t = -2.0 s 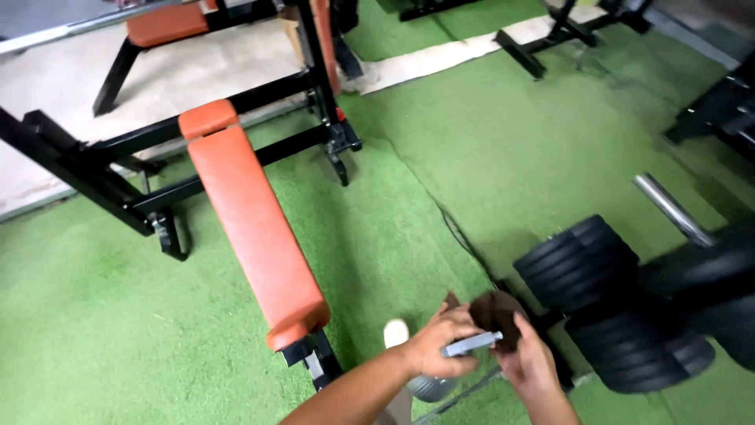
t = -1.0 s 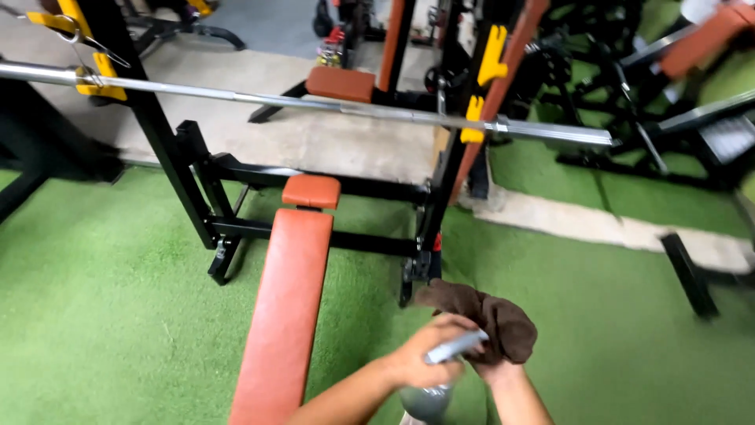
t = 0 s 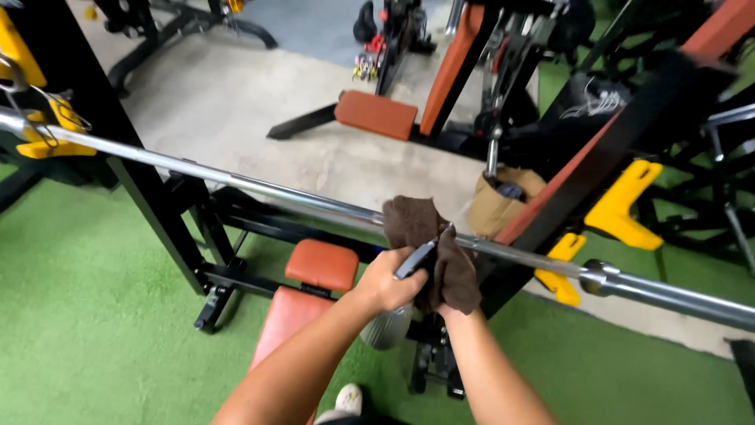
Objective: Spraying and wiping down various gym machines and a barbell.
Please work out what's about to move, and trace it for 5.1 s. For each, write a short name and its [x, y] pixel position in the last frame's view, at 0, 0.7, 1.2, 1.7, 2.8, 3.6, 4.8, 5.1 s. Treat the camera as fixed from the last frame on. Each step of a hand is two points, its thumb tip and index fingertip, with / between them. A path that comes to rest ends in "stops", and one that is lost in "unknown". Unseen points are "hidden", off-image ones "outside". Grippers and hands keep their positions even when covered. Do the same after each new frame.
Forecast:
grey spray bottle: [394, 302] [345, 249] [354, 258] [353, 257] [453, 268] [438, 281] [532, 306] [531, 304]
dark brown cloth: [434, 250] [384, 193] [483, 231] [418, 218] [516, 283] [487, 234] [575, 283] [618, 264]
left hand: [424, 273]/[419, 264] [362, 238]/[365, 211] [369, 250]/[373, 220] [367, 249]/[370, 222] [456, 271]/[460, 244] [455, 277]/[460, 248] [557, 292]/[556, 257] [556, 290]/[556, 258]
right hand: [450, 236]/[436, 229] [388, 213]/[392, 191] [482, 264]/[481, 229] [441, 248]/[428, 218] [497, 251]/[499, 239] [507, 237]/[504, 240] [554, 248]/[555, 249] [584, 286]/[592, 252]

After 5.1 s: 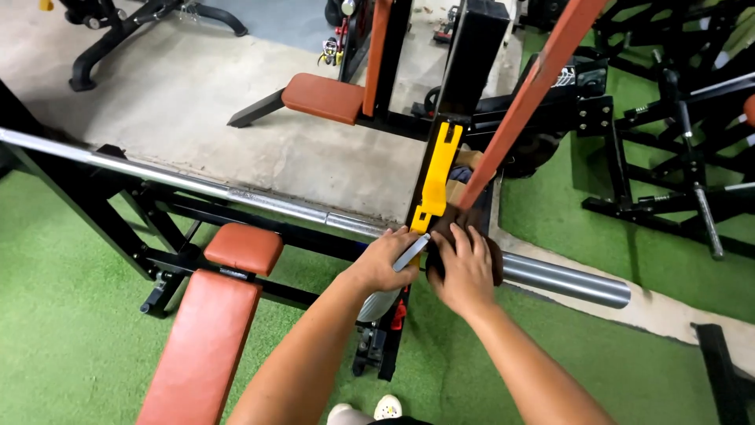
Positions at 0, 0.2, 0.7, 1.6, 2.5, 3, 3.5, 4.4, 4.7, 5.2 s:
grey spray bottle: [389, 283] [390, 283] [390, 281] [391, 283] [512, 321] [484, 312] [487, 312] [462, 328] [455, 321] [409, 313]
dark brown cloth: [462, 242] [456, 271] [455, 260] [540, 278] [581, 298] [570, 287] [577, 297] [584, 287] [510, 267] [592, 295]
left hand: [412, 269]/[421, 238] [411, 270]/[418, 237] [412, 272]/[418, 237] [416, 272]/[423, 235] [520, 328]/[529, 294] [514, 308]/[524, 284] [516, 303]/[525, 283] [475, 317]/[482, 285] [463, 313]/[467, 282] [421, 288]/[422, 259]
right hand: [433, 265]/[437, 231] [435, 234]/[438, 228] [445, 275]/[441, 245] [506, 283]/[520, 250] [579, 287]/[583, 265] [574, 252]/[573, 270] [602, 269]/[585, 270] [525, 293]/[537, 249] [456, 275]/[463, 233] [592, 304]/[583, 264]

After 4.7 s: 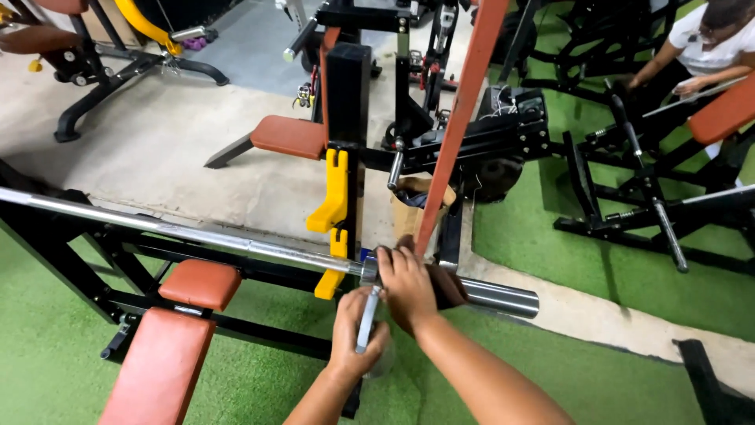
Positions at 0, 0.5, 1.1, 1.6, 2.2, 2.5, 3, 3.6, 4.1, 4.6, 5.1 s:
grey spray bottle: [372, 336] [318, 330] [276, 282] [272, 257] [254, 252] [238, 248] [246, 218] [281, 177] [281, 187] [284, 193] [287, 200]
dark brown cloth: [434, 281] [519, 305] [332, 163] [340, 216] [352, 171] [314, 299] [323, 65] [359, 74] [359, 100] [363, 107] [360, 89]
left hand: [380, 328]/[383, 297] [330, 304]/[332, 275] [290, 257]/[296, 230] [287, 231]/[299, 205] [271, 229]/[283, 205] [253, 225]/[265, 202] [257, 188]/[269, 162] [297, 153]/[301, 119] [295, 164]/[301, 132] [295, 165]/[302, 138] [301, 172]/[309, 143]
right hand: [384, 293]/[386, 250] [520, 315]/[508, 274] [325, 191]/[321, 157] [348, 206]/[340, 208] [318, 218]/[332, 214] [287, 284]/[311, 275] [295, 61]/[335, 51] [317, 82]/[330, 65] [333, 46]/[355, 55] [371, 158]/[347, 129] [356, 124]/[334, 98]

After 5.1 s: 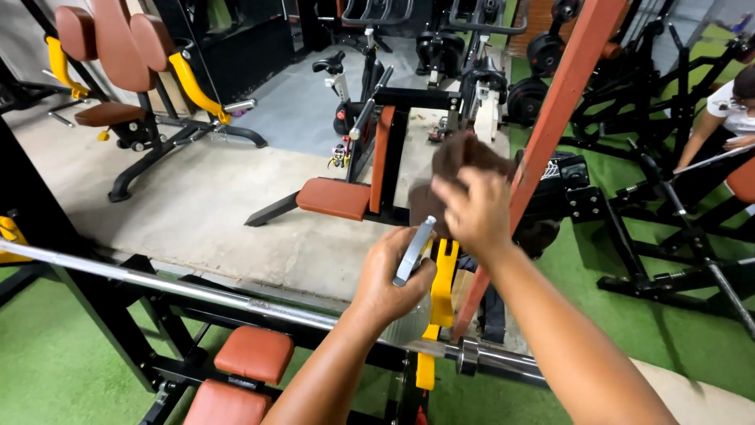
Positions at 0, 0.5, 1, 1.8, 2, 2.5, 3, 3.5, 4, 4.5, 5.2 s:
grey spray bottle: [409, 289] [427, 250] [427, 256] [379, 272] [369, 293] [350, 326] [350, 354] [371, 389] [410, 393] [430, 392] outside
dark brown cloth: [460, 177] [463, 199] [466, 243] [439, 223] [451, 209] [452, 278] [431, 304] [509, 362] [459, 252] [458, 247] [470, 306]
left hand: [424, 262]/[429, 234] [438, 252]/[431, 223] [439, 261]/[430, 242] [392, 261]/[390, 239] [383, 268]/[381, 243] [369, 298]/[371, 278] [373, 317]/[374, 301] [413, 364]/[413, 347] [449, 361]/[451, 333] [456, 351]/[444, 336] [441, 390]/[434, 371]
right hand: [451, 207]/[437, 187] [488, 173]/[496, 151] [470, 228]/[462, 225] [421, 225]/[423, 216] [430, 251]/[431, 242] [407, 286]/[411, 282] [406, 322]/[410, 320] [510, 329]/[498, 303] [478, 226]/[470, 222] [478, 210]/[461, 207] [468, 306]/[460, 280]

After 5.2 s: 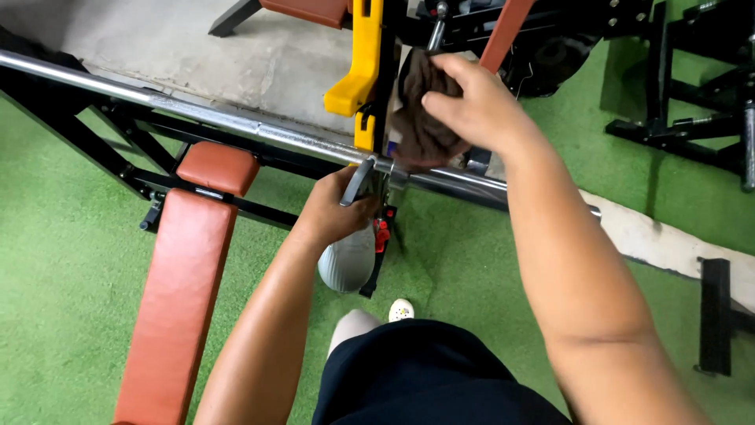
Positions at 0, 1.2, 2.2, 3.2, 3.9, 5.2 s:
grey spray bottle: [350, 238] [375, 310] [446, 261] [542, 280] outside outside
dark brown cloth: [425, 112] [497, 298] [552, 166] [546, 240] outside outside
left hand: [374, 200]/[373, 183] [401, 307]/[421, 285] [466, 243]/[482, 212] [572, 284]/[596, 274] outside outside
right hand: [421, 110]/[419, 79] [491, 287]/[515, 278] [492, 233]/[506, 184] [553, 256]/[541, 244] outside outside

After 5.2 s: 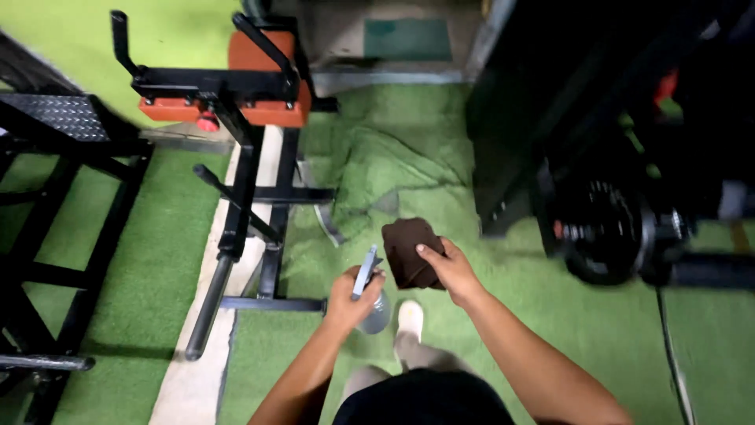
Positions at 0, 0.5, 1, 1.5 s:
grey spray bottle: [370, 297] [309, 191] [229, 86] [232, 75]
dark brown cloth: [412, 251] [339, 177] [262, 100] [268, 107]
left hand: [380, 281]/[376, 275] [312, 201]/[303, 180] [234, 99]/[230, 82] [232, 82]/[228, 60]
right hand: [419, 250]/[417, 246] [347, 168]/[338, 156] [268, 114]/[260, 89] [272, 123]/[270, 94]

